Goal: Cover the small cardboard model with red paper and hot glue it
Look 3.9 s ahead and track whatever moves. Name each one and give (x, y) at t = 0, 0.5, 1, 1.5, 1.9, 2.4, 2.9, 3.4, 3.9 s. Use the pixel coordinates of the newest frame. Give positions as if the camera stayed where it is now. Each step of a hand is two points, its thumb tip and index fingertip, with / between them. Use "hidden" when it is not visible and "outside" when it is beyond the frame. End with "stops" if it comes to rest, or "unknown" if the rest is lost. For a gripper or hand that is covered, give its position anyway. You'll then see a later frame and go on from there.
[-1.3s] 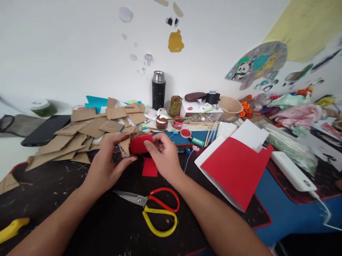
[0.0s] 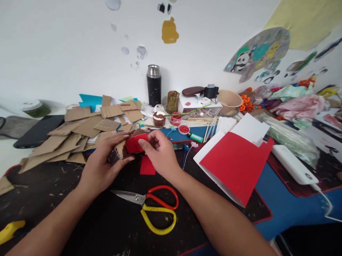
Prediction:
small red paper piece with white back: (136, 143) (136, 145) (158, 127) (153, 130) (152, 131) (144, 136) (138, 142) (135, 147) (91, 131)
small cardboard model: (124, 146) (124, 149) (128, 144) (127, 145) (127, 144) (130, 145) (126, 139) (131, 131) (124, 133)
left hand: (133, 154)/(129, 137) (134, 155)/(129, 141) (132, 154)/(126, 141) (131, 154)/(125, 140) (131, 153)/(124, 139) (140, 158)/(135, 143) (130, 150)/(121, 134) (133, 153)/(137, 140) (86, 125)/(96, 128)
right hand: (137, 138)/(148, 144) (137, 140)/(146, 145) (162, 121)/(166, 133) (157, 123)/(162, 134) (156, 124)/(160, 135) (146, 131)/(154, 140) (139, 139)/(147, 145) (131, 148)/(137, 151) (138, 136)/(143, 145)

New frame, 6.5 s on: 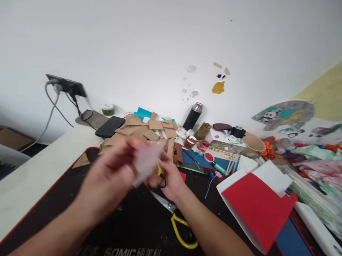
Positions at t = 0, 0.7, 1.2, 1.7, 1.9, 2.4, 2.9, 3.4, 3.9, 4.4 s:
small red paper piece with white back: (148, 161) (97, 117) (147, 140) (142, 137) (143, 138) (152, 145) (155, 146) (151, 143) stops
yellow hot glue gun: (159, 169) (184, 156) (183, 159) (195, 154) (193, 154) (183, 159) (179, 161) (177, 163) (173, 165) (172, 165)
left hand: (134, 166)/(149, 150) (90, 113)/(104, 113) (146, 139)/(150, 135) (139, 133)/(143, 128) (141, 134)/(145, 129) (151, 142)/(155, 141) (154, 144)/(156, 141) (151, 143)/(152, 136) stops
right hand: (157, 154)/(153, 162) (179, 158)/(167, 163) (177, 160)/(164, 163) (189, 153)/(176, 159) (188, 153)/(176, 159) (176, 159)/(168, 177) (172, 163)/(168, 180) (168, 166)/(167, 185) (163, 169)/(167, 188) (161, 169)/(160, 188)

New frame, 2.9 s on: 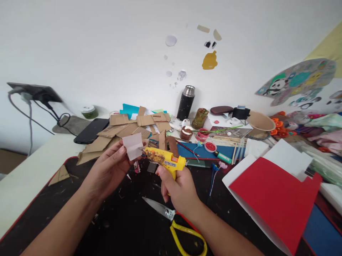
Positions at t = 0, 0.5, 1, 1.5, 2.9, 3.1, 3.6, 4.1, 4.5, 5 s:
yellow hot glue gun: (166, 161) (163, 163) (160, 166) stops
left hand: (128, 144)/(136, 139) (124, 143)/(132, 134) (126, 145)/(132, 136) (124, 145)/(130, 135) (124, 145)/(132, 135) (123, 145)/(131, 135) (123, 145)/(131, 136) (124, 146)/(132, 136) (125, 147)/(134, 136) (128, 149)/(137, 139)
right hand: (157, 164)/(159, 183) (152, 169)/(158, 190) (148, 173)/(158, 194) (147, 173)/(151, 194) (147, 174)/(154, 197) (147, 174)/(156, 198) (147, 174)/(153, 198) stops

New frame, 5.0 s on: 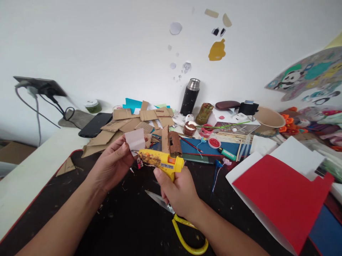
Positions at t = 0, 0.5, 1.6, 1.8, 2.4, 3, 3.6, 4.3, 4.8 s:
small red paper piece with white back: (135, 140) (136, 141) (136, 140) (137, 141) (137, 142) (140, 143) (141, 144) (142, 145) (143, 147)
yellow hot glue gun: (163, 161) (163, 161) (163, 161) (163, 161) (163, 160) (164, 160) (165, 159) (167, 158) (169, 158)
left hand: (130, 143)/(140, 133) (132, 144)/(141, 134) (131, 144)/(140, 136) (131, 144)/(141, 135) (132, 145)/(141, 134) (135, 147)/(145, 139) (137, 148)/(146, 138) (138, 152)/(144, 139) (140, 152)/(145, 141)
right hand: (151, 168)/(155, 189) (151, 167)/(157, 188) (150, 167)/(156, 189) (150, 167)/(156, 189) (151, 167)/(154, 188) (152, 166)/(155, 188) (153, 165)/(154, 186) (156, 164)/(153, 182) (159, 162)/(164, 185)

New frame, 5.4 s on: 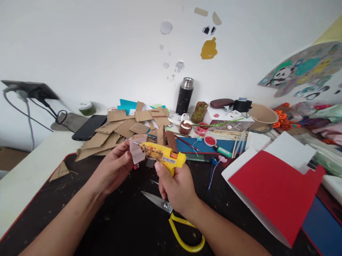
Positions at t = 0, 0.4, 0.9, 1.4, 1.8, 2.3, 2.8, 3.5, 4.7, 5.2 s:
small red paper piece with white back: (137, 149) (132, 146) (120, 139) (119, 139) (119, 139) (118, 140) (119, 140) (121, 141) (122, 142) (124, 142)
left hand: (133, 153)/(139, 142) (125, 146)/(135, 138) (112, 140)/(121, 128) (111, 141)/(119, 130) (108, 142)/(121, 127) (107, 143)/(121, 129) (109, 144)/(121, 129) (109, 144)/(122, 130) (112, 144)/(127, 132) (113, 146)/(128, 133)
right hand: (151, 160)/(163, 187) (157, 155)/(162, 180) (148, 160)/(158, 180) (148, 161)/(159, 181) (147, 162)/(161, 187) (147, 161)/(161, 188) (147, 161)/(161, 187) (149, 160)/(161, 187) stops

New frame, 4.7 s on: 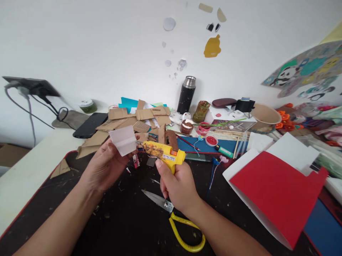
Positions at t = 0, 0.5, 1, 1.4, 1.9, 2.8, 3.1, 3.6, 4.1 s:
small red paper piece with white back: (123, 140) (125, 141) (126, 141) (129, 141) (130, 140) (131, 141) stops
left hand: (113, 143)/(128, 131) (114, 144)/(129, 131) (117, 144)/(130, 133) (122, 145)/(132, 133) (124, 145)/(133, 134) (126, 145)/(133, 136) (125, 145)/(133, 136) (126, 146)/(132, 137) (128, 147)/(134, 138)
right hand: (152, 157)/(163, 186) (152, 157)/(163, 186) (153, 156)/(163, 185) (154, 156)/(163, 183) (153, 156)/(160, 176) (154, 155)/(164, 183) stops

